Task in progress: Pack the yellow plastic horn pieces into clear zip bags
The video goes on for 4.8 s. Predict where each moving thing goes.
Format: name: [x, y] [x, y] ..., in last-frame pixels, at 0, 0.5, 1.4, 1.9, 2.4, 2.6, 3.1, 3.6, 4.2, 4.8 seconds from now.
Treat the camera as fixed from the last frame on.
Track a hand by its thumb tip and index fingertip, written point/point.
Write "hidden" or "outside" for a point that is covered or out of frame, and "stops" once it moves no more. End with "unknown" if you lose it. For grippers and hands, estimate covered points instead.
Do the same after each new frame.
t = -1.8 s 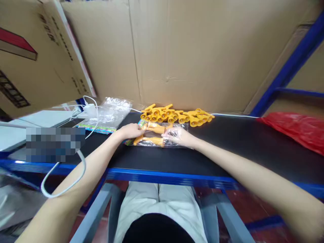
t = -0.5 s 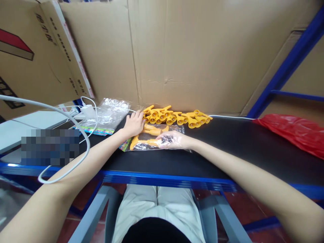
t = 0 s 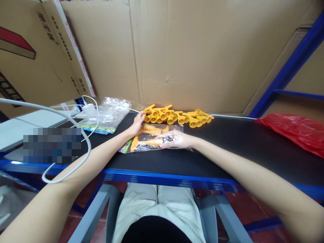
yellow plastic horn piece: [204, 117] [204, 117] [204, 117] [204, 117] [205, 117] [209, 114] [220, 108] [218, 111] [187, 127] [170, 133]
left hand: [144, 116]/[146, 113] [146, 116]/[147, 112] [151, 122]/[151, 117] unknown
right hand: [162, 147]/[155, 140] [160, 146]/[155, 138] [164, 138]/[158, 132] [214, 115]/[210, 112] [206, 121]/[208, 117] [211, 116]/[212, 110] [216, 109]/[223, 101] [228, 106]/[233, 107] [179, 131]/[178, 125] [172, 134]/[164, 133]

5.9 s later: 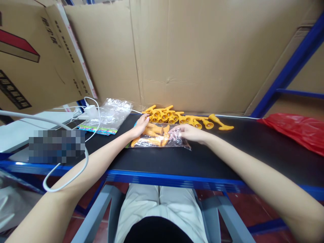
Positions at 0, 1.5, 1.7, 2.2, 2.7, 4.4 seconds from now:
yellow plastic horn piece: [147, 141] [147, 141] [147, 141] [147, 141] [147, 141] [153, 145]
yellow plastic horn piece: [219, 123] [207, 107] [193, 120] [177, 132] [163, 132] [155, 134]
right hand: [174, 135]/[168, 135] [208, 113]/[209, 111] [199, 124]/[198, 123] [180, 136]/[179, 137] [170, 137]/[168, 136] [173, 126]/[175, 130]

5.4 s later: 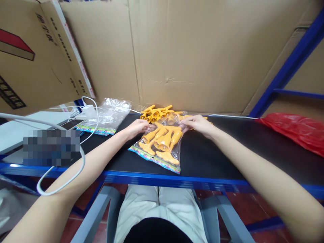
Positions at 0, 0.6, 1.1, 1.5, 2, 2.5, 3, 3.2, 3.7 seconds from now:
clear zip bag with colorful header: [160, 142] [160, 139] [162, 141] [163, 141] [164, 141] [163, 142] [170, 148] [170, 148] [172, 150]
yellow plastic horn piece: [166, 150] [167, 149] [172, 149] [172, 147] [173, 147] [171, 148] [180, 155] [180, 155] [183, 158]
yellow plastic horn piece: [149, 138] [149, 137] [151, 138] [151, 138] [152, 137] [150, 137] [157, 141] [157, 141] [158, 143]
yellow plastic horn piece: [174, 139] [172, 137] [174, 137] [174, 136] [174, 135] [174, 135] [182, 140] [182, 140] [185, 142]
yellow plastic horn piece: [160, 136] [157, 136] [159, 136] [159, 136] [160, 135] [159, 135] [166, 140] [166, 140] [168, 142]
left hand: [152, 126]/[151, 127] [151, 125]/[149, 119] [152, 125]/[149, 124] [151, 124]/[151, 122] [144, 127]/[150, 130] [146, 127]/[152, 129] [155, 130]/[158, 129] stops
right hand: [180, 123]/[179, 127] [175, 122]/[173, 124] [175, 126]/[174, 126] [178, 126]/[176, 125] [183, 129]/[180, 130] [179, 126]/[182, 133] [177, 120]/[179, 121] [181, 116]/[181, 118] [176, 121]/[177, 119]

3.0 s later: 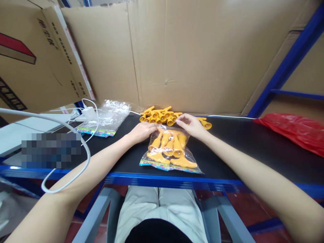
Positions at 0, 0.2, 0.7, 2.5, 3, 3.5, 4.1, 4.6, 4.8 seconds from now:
clear zip bag with colorful header: [170, 148] [170, 148] [171, 151] [232, 123] [241, 123] [246, 124] stops
left hand: [155, 131]/[158, 130] [155, 131]/[158, 131] [157, 131]/[159, 131] [143, 122]/[149, 114] [144, 122]/[150, 115] [144, 123]/[150, 116] [144, 123]/[150, 116] [134, 119]/[133, 110] [130, 123]/[121, 113]
right hand: [176, 121]/[178, 122] [180, 117]/[181, 119] [175, 122]/[176, 120] [246, 123]/[256, 116] [228, 120]/[240, 122] [234, 118]/[246, 120] [233, 123]/[242, 118] [227, 114]/[232, 108] [214, 111]/[216, 104]

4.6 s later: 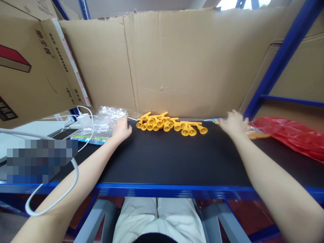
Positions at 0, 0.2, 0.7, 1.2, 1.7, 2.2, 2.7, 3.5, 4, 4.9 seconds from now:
clear zip bag with colorful header: [101, 125] [101, 125] [102, 124] [103, 123] [122, 104] [147, 126] [143, 129] [139, 133] [138, 135] [136, 136]
yellow plastic horn piece: [192, 130] [192, 130] [192, 130] [192, 130] [192, 130] [192, 130] [188, 129] [197, 118] [178, 119] [170, 138]
left hand: [130, 125]/[129, 116] [126, 129]/[117, 119] [120, 132]/[120, 122] [116, 125]/[117, 112] [127, 119]/[136, 106] [141, 138]/[151, 138] [140, 136]/[147, 137] [138, 139]/[142, 141] [140, 139]/[142, 142] [153, 142]/[160, 138]
right hand: [221, 119]/[226, 113] [209, 117]/[211, 110] [193, 125]/[190, 121] [194, 126]/[190, 122] [193, 126]/[189, 124] [192, 126]/[189, 129] [183, 131]/[183, 131] [199, 117]/[203, 116] [184, 120]/[184, 117] [179, 138]/[176, 134]

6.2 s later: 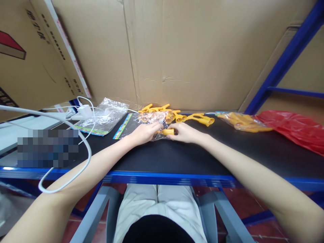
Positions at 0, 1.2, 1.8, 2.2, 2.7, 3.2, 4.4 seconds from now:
clear zip bag with colorful header: [143, 127] [163, 119] [158, 126] [158, 127] [157, 127] hidden [154, 129]
yellow plastic horn piece: [164, 132] hidden [149, 132] [146, 134] stops
yellow plastic horn piece: [199, 119] [199, 119] [199, 119] [199, 119] [199, 119] [199, 119] [165, 122]
left hand: [154, 131]/[162, 128] [144, 121]/[143, 118] [140, 122]/[141, 119] [144, 118]/[145, 110] [149, 123]/[151, 113] unknown

